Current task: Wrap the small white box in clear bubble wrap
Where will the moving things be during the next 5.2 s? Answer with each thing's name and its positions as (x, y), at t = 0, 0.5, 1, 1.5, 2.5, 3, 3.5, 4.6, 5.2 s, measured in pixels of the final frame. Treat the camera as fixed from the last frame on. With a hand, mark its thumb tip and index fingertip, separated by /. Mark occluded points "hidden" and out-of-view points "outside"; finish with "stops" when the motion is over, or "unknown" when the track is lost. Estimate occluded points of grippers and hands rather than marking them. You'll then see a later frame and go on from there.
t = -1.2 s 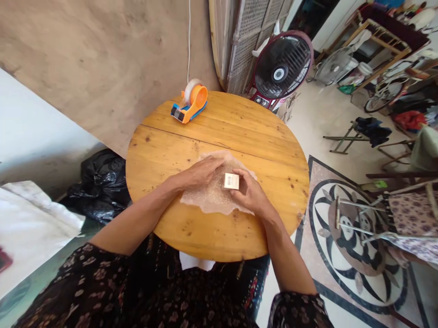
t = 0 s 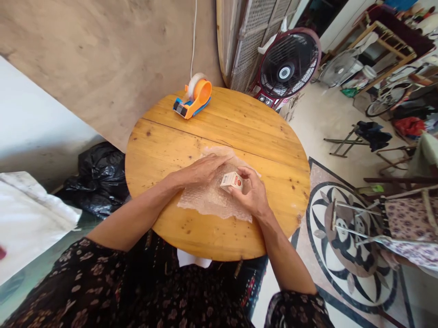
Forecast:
left hand: (218, 170)/(232, 160) (221, 172)/(232, 162) (221, 172)/(231, 163) (220, 171)/(232, 162) (216, 170)/(235, 161) (225, 186)/(237, 171) (224, 185)/(239, 176) (224, 185)/(223, 180) (226, 186)/(231, 176)
right hand: (230, 188)/(237, 168) (227, 191)/(229, 169) (229, 189)/(229, 169) (227, 190)/(228, 168) (236, 184)/(238, 162) (242, 179)/(240, 160) (241, 178)/(240, 160) (227, 224)/(224, 193) (226, 206)/(221, 207)

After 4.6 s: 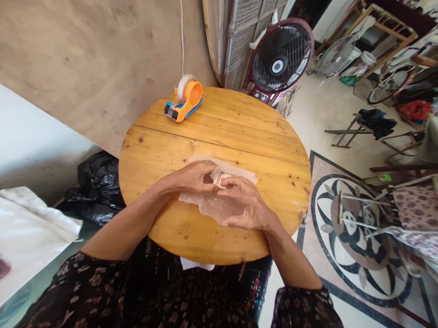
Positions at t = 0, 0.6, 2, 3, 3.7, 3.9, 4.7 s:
clear bubble wrap sheet: (219, 191) (217, 184) (224, 175) (224, 174) (223, 175) (221, 174) (219, 175)
left hand: (219, 187)/(218, 182) (221, 187)/(226, 177) (218, 174)/(216, 178) (217, 174)/(216, 177) (218, 173)/(215, 178) (219, 173)/(214, 177) (209, 179)/(201, 181)
right hand: (222, 228)/(218, 196) (222, 209)/(217, 210) (227, 174)/(229, 179) (231, 175)/(231, 174) (226, 183)/(222, 181) (223, 185)/(219, 181) (224, 186)/(220, 182)

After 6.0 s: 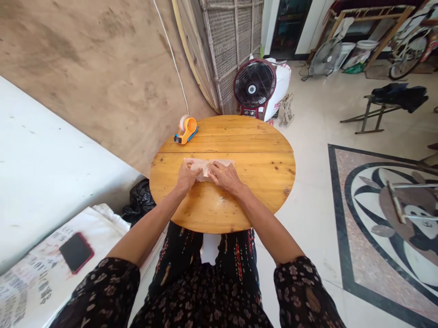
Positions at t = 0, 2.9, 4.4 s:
small white box with red logo: (207, 172) hidden (215, 174)
clear bubble wrap sheet: (207, 169) (215, 163) (219, 167)
left hand: (202, 169)/(196, 161) (206, 174)/(210, 173) (209, 174)/(210, 177)
right hand: (210, 173)/(208, 169) (212, 175)/(211, 161) (229, 177)/(241, 164)

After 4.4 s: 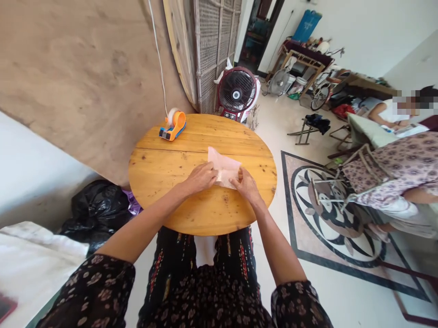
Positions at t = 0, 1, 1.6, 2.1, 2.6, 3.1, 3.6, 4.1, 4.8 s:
left hand: (215, 176)/(214, 179) (214, 179)/(217, 179) (215, 179)/(220, 178) (215, 180)/(220, 180) (216, 180)/(221, 180) (215, 181)/(218, 173) (224, 178)/(220, 169) (216, 179)/(222, 174) (214, 179)/(220, 176)
right hand: (232, 178)/(240, 167) (227, 174)/(226, 175) (225, 178)/(226, 177) (222, 173)/(222, 173) (223, 170)/(226, 168) (221, 172)/(222, 164) (224, 175)/(223, 162) (222, 173)/(228, 161) (233, 158)/(231, 154)

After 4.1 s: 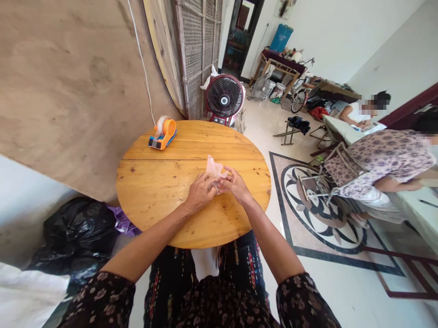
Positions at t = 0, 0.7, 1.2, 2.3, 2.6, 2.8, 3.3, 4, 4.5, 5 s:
right hand: (220, 180)/(223, 167) (228, 164)/(226, 160) (228, 160)/(224, 154) (217, 158)/(217, 157) (216, 156)/(217, 157) (217, 155)/(219, 156) (220, 153)/(220, 153) stops

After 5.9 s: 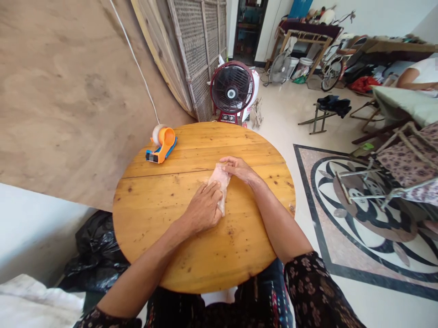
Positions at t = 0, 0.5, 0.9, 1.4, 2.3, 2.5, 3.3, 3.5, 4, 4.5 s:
clear bubble wrap sheet: (219, 186) (218, 187) (216, 188) (217, 197) (213, 205) (211, 206) (211, 210) stops
left hand: (215, 207)/(221, 201) (215, 207)/(221, 201) (215, 206)/(220, 202) (217, 207)/(218, 205) (210, 215)/(215, 212) (210, 214)/(214, 213) (205, 212)/(208, 195) (204, 213)/(214, 201) (206, 212)/(214, 208) (206, 213)/(215, 208)
right hand: (220, 169)/(219, 163) (218, 172)/(219, 171) (216, 174)/(217, 175) (217, 188)/(214, 191) (224, 212)/(216, 206) (221, 212)/(216, 214) (219, 216)/(213, 220) (220, 217)/(213, 221) (223, 221)/(214, 210) (220, 215)/(210, 202)

